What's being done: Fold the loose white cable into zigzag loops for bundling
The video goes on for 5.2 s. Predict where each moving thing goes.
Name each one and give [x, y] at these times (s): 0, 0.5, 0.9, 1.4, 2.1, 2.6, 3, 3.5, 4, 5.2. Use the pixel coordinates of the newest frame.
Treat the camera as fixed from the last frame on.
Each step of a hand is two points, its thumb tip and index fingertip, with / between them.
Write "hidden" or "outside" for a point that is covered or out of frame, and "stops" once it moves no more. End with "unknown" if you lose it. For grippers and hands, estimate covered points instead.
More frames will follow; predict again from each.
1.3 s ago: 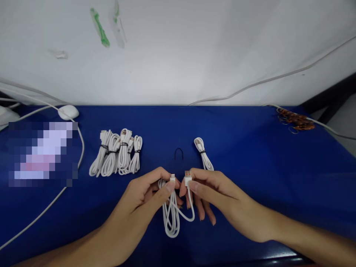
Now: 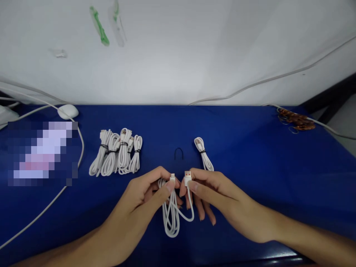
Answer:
loose white USB cable: [173, 208] [173, 208] [173, 209] [172, 208] [171, 208] [165, 195] [169, 190] [175, 194] [175, 189] [178, 179]
left hand: [183, 178]/[188, 194] [183, 178]/[188, 194] [184, 179]/[187, 195] [182, 178]/[187, 193] [179, 177]/[182, 195] [163, 158]/[157, 168] [175, 170]/[169, 151] [187, 180]/[191, 199] [185, 180]/[187, 188] [176, 170]/[186, 163]
right hand: [185, 182]/[183, 201] [185, 181]/[183, 201] [185, 182]/[183, 202] [185, 182]/[183, 201] [184, 182]/[182, 200] [191, 167]/[184, 182] [189, 176]/[186, 179] [178, 212]/[192, 193] [183, 185]/[194, 187] [190, 178]/[192, 181]

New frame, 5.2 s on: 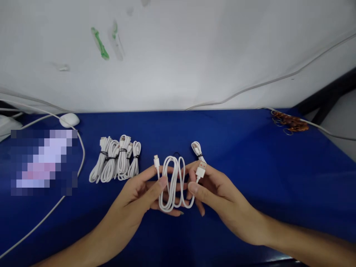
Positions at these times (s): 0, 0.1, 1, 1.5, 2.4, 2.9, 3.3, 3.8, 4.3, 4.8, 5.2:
loose white USB cable: [175, 184] [175, 185] [179, 182] [181, 187] [189, 198] [191, 196] [190, 196] [191, 192] [193, 199] [186, 192] [187, 189]
left hand: [173, 175]/[182, 168] [173, 176]/[182, 168] [161, 167]/[173, 172] [166, 173]/[177, 181] [178, 182]/[187, 192] [194, 213]/[188, 195] [191, 210]/[190, 178] [172, 181]/[177, 184] [189, 216]/[188, 220] [173, 180]/[179, 190] [174, 177]/[177, 189]
right hand: [185, 183]/[188, 186] [184, 192]/[195, 188] [186, 182]/[197, 177] [178, 199]/[196, 180] [183, 190]/[194, 188] [184, 193]/[193, 187] [184, 183]/[185, 177] [184, 195]/[186, 176] [182, 205]/[188, 192] [188, 181]/[184, 181] [192, 176]/[184, 173]

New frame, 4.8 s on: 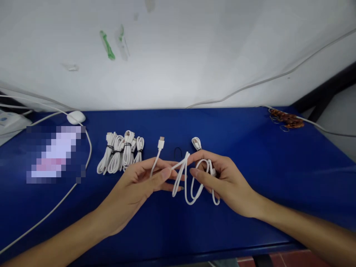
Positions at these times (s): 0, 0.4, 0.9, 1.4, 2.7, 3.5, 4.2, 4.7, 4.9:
loose white USB cable: [186, 177] [187, 175] [187, 177] [190, 184] [203, 175] [203, 167] [200, 167] [187, 175] [187, 178]
left hand: [174, 165]/[180, 175] [175, 164]/[178, 175] [180, 172]/[181, 178] [187, 186]/[186, 193] [184, 186]/[181, 195] [164, 162]/[175, 174] [167, 159]/[178, 164] [174, 171]/[182, 168] [180, 182]/[185, 174]
right hand: [188, 168]/[184, 169] [191, 165]/[184, 163] [194, 163]/[186, 161] [189, 167]/[183, 169] [204, 150]/[208, 163] [209, 147]/[211, 162] [209, 149]/[211, 164] [199, 158]/[206, 168] [199, 151]/[202, 160]

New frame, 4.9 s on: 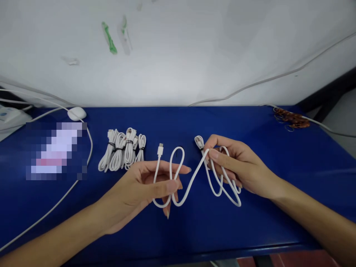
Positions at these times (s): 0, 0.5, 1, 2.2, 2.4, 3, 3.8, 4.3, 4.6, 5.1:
loose white USB cable: [193, 177] [191, 174] [193, 178] [188, 170] [186, 167] [189, 174] [187, 169] [189, 172] stops
left hand: [186, 180]/[190, 172] [189, 184]/[188, 179] [191, 187]/[191, 185] [188, 176]/[179, 173] [186, 173]/[180, 164] [187, 181]/[183, 181] [185, 169]/[181, 172] [190, 188]/[186, 177] [184, 168]/[185, 172] [185, 169]/[178, 172]
right hand: [206, 148]/[207, 158] [199, 162]/[186, 159] [201, 164]/[188, 161] [198, 158]/[189, 145] [204, 155]/[191, 141] [196, 159]/[188, 161] [199, 153]/[190, 164] [197, 155]/[188, 166] stops

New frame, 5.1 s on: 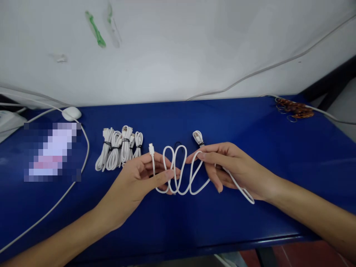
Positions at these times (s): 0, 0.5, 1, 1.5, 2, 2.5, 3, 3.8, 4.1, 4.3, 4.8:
left hand: [180, 166]/[174, 170] [176, 164]/[174, 163] [180, 169]/[176, 163] [176, 166]/[179, 169] [183, 181]/[174, 172] [182, 179]/[170, 167] [185, 180]/[174, 174] [184, 182]/[171, 184] [186, 188]/[172, 188] [185, 189]/[173, 189] [184, 187]/[176, 193]
right hand: [194, 152]/[183, 163] [196, 150]/[186, 160] [197, 148]/[189, 161] [197, 149]/[189, 162] [198, 152]/[185, 147] [196, 161]/[187, 138] [190, 171]/[191, 141] [187, 171]/[201, 141] [186, 169]/[221, 186] [187, 166]/[201, 203] [188, 175]/[198, 171]

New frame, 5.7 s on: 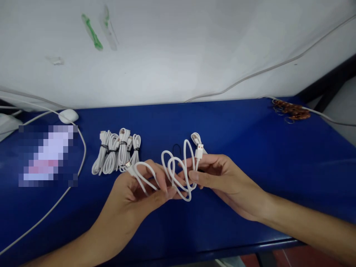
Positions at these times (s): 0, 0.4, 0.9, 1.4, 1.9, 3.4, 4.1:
left hand: [179, 193]/[166, 195] [180, 187]/[171, 171] [182, 185]/[177, 164] [182, 184]/[178, 169] [182, 184]/[176, 176] [145, 147]/[170, 159] [151, 154]/[169, 147]
right hand: [185, 175]/[177, 166] [193, 175]/[176, 162] [189, 170]/[168, 167] [188, 166]/[173, 164] [181, 177]/[173, 174] [190, 160]/[182, 167] [193, 153]/[177, 161]

